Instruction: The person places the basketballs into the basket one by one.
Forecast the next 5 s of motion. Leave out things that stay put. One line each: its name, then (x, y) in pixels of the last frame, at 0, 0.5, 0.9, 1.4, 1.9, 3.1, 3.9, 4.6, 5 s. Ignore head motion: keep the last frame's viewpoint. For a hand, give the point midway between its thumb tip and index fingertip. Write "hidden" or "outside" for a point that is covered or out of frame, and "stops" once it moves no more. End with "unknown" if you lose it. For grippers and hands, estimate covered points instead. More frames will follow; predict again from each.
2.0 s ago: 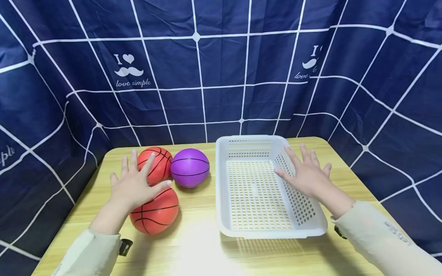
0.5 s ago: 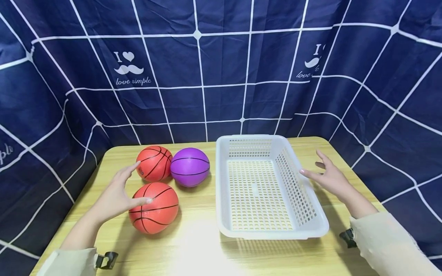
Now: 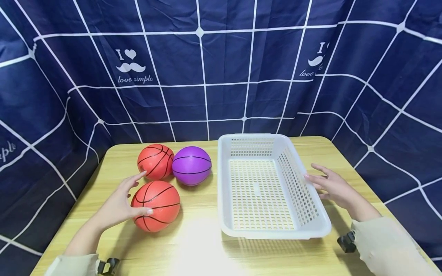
red basketball: (156, 206) (156, 206) (155, 207) (157, 205) (159, 193) (223, 147) (263, 141) (267, 150) (267, 156)
left hand: (155, 191) (156, 200) (156, 201) (160, 198) (161, 184) (225, 138) (268, 131) (273, 140) (272, 147)

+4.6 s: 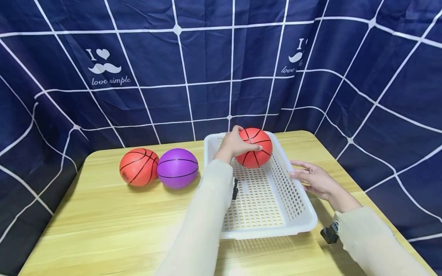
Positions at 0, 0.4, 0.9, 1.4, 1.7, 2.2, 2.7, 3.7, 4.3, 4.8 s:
left hand: (258, 138) (257, 144) (260, 146) (262, 146) (261, 144) (247, 122) (214, 120) (183, 152) (181, 162) (182, 162)

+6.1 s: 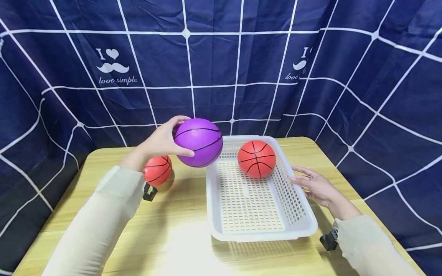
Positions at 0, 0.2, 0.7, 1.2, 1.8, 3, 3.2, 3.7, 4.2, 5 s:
purple basketball: (198, 143) (208, 145) (240, 160) (265, 186) (271, 199) (272, 205) (270, 205) (266, 204) (259, 205) (248, 205)
left hand: (198, 136) (208, 139) (240, 155) (266, 177) (274, 193) (278, 196) (277, 195) (274, 195) (267, 188) (220, 148)

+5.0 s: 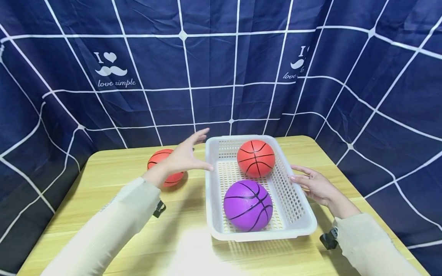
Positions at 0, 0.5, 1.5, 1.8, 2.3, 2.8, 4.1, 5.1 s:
red basketball: (166, 168) (166, 168) (166, 168) (167, 169) (167, 168) (167, 161) (219, 148) (229, 160)
left hand: (218, 148) (176, 141) (159, 160) (160, 165) (163, 166) (163, 158) (217, 143) (231, 155)

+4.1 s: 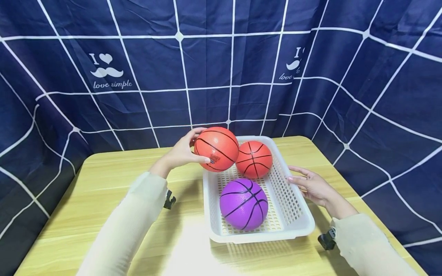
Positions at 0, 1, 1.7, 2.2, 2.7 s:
red basketball: (216, 150) (227, 161) stops
left hand: (214, 145) (229, 156) (226, 161) (224, 166) (225, 167)

